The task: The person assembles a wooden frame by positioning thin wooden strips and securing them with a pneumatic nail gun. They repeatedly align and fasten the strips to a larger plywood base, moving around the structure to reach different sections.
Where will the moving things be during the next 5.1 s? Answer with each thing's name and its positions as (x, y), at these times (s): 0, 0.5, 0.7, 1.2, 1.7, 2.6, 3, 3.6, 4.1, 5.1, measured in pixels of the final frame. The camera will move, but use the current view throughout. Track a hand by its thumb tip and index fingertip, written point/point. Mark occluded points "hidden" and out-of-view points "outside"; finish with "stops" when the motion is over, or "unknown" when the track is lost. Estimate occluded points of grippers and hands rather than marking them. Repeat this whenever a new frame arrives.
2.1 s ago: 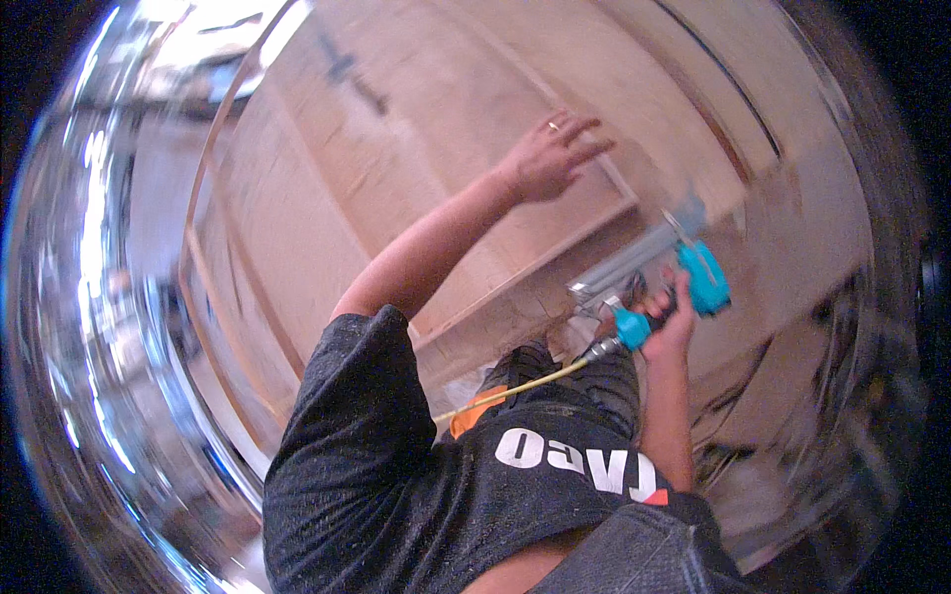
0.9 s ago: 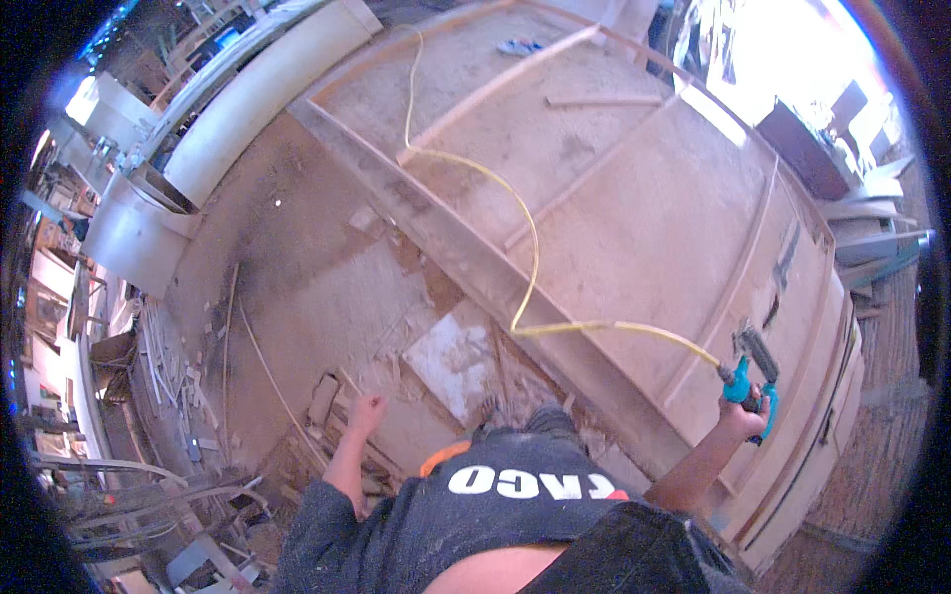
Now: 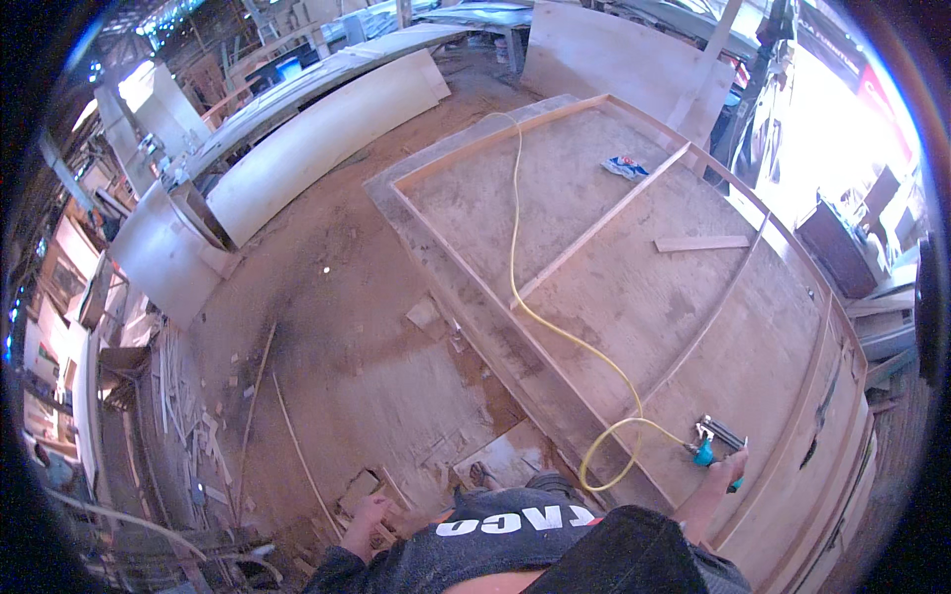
teal pneumatic nail gun: (718, 448) (729, 464) stops
yellow air hose: (572, 339) (522, 277) (522, 277) (522, 277) (522, 277) (522, 277) (536, 283) (565, 256) (556, 283) (545, 316)
short flat wooden strip: (701, 244) (701, 244) (701, 244) (703, 247) (687, 252) (452, 228) (469, 241) (448, 243) (439, 242) (446, 238)
left hand: (398, 502)/(396, 500) (372, 469)/(369, 470) (376, 496)/(372, 497) (350, 477)/(347, 481) (339, 377)/(336, 380) (447, 237)/(452, 234) (455, 241)/(457, 239) (442, 243)/(443, 241) (444, 244)/(446, 237) (472, 236)/(474, 223)
right hand: (740, 446)/(743, 456) (698, 305)/(717, 301) (682, 275)/(700, 266) (666, 249)/(680, 257) (665, 282)/(670, 276) (483, 274)/(496, 272) (546, 328)/(550, 325) (590, 311)/(596, 313) (579, 327)/(586, 328) (719, 477)/(717, 484)

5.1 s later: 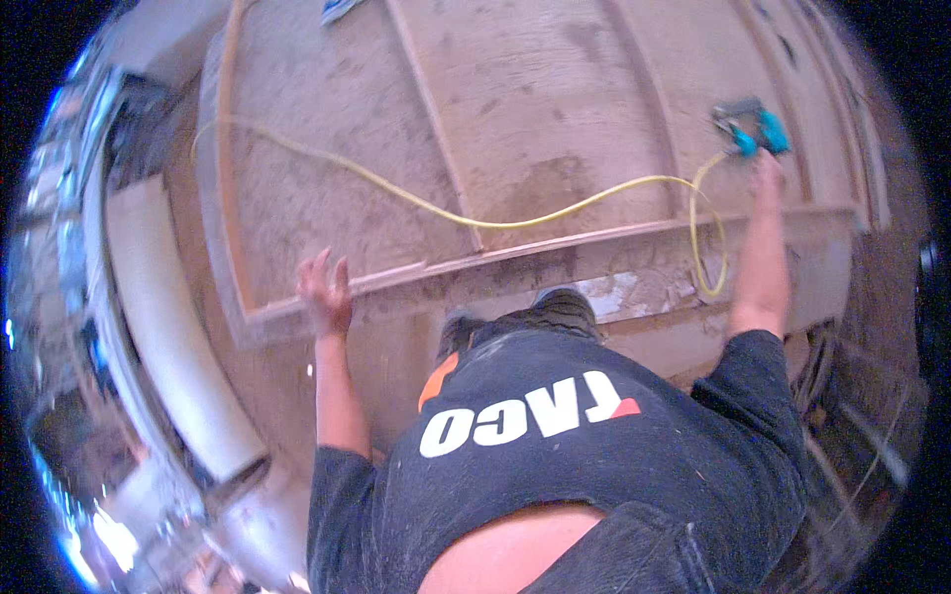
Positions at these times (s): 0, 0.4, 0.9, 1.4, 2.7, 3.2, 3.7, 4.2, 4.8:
teal pneumatic nail gun: (750, 129) (748, 128) (837, 149) (885, 434) (553, 501) (487, 439) (428, 366) (407, 335) (407, 334)
yellow air hose: (505, 224) (505, 224) (530, 249) (568, 169) (357, 340) (327, 328) (319, 324) (314, 317) (313, 317)
long wooden cross strip: (423, 92) (423, 92) (423, 92) (423, 92) (420, 51) (400, 72) (401, 81) (402, 83) (402, 89)
left hand: (345, 265)/(327, 253) (362, 260)/(345, 250) (450, 235)/(443, 186) (398, 184)/(402, 168) (470, 208)/(488, 200) (433, 221)/(443, 214) (436, 230)/(447, 227) (433, 244)/(448, 232) (414, 272)/(446, 237)
right hand: (754, 141)/(754, 144) (750, 118)/(745, 124) (856, 169)/(850, 169) (888, 439)/(887, 427) (545, 505)/(561, 511) (479, 440)/(499, 448) (441, 358)/(444, 361) (418, 322)/(423, 327) (417, 320)/(423, 323)

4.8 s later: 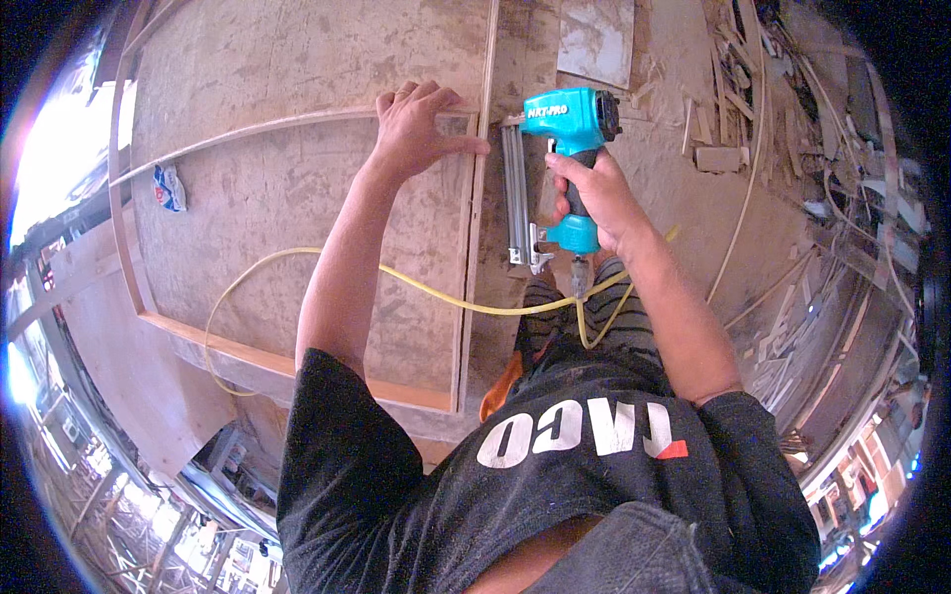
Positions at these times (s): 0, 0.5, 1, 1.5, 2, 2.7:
right hand: (548, 158)/(557, 159) (545, 157)/(555, 160) (547, 157)/(552, 165) (560, 148)/(552, 157) (561, 143)/(549, 154) (570, 133)/(551, 155)

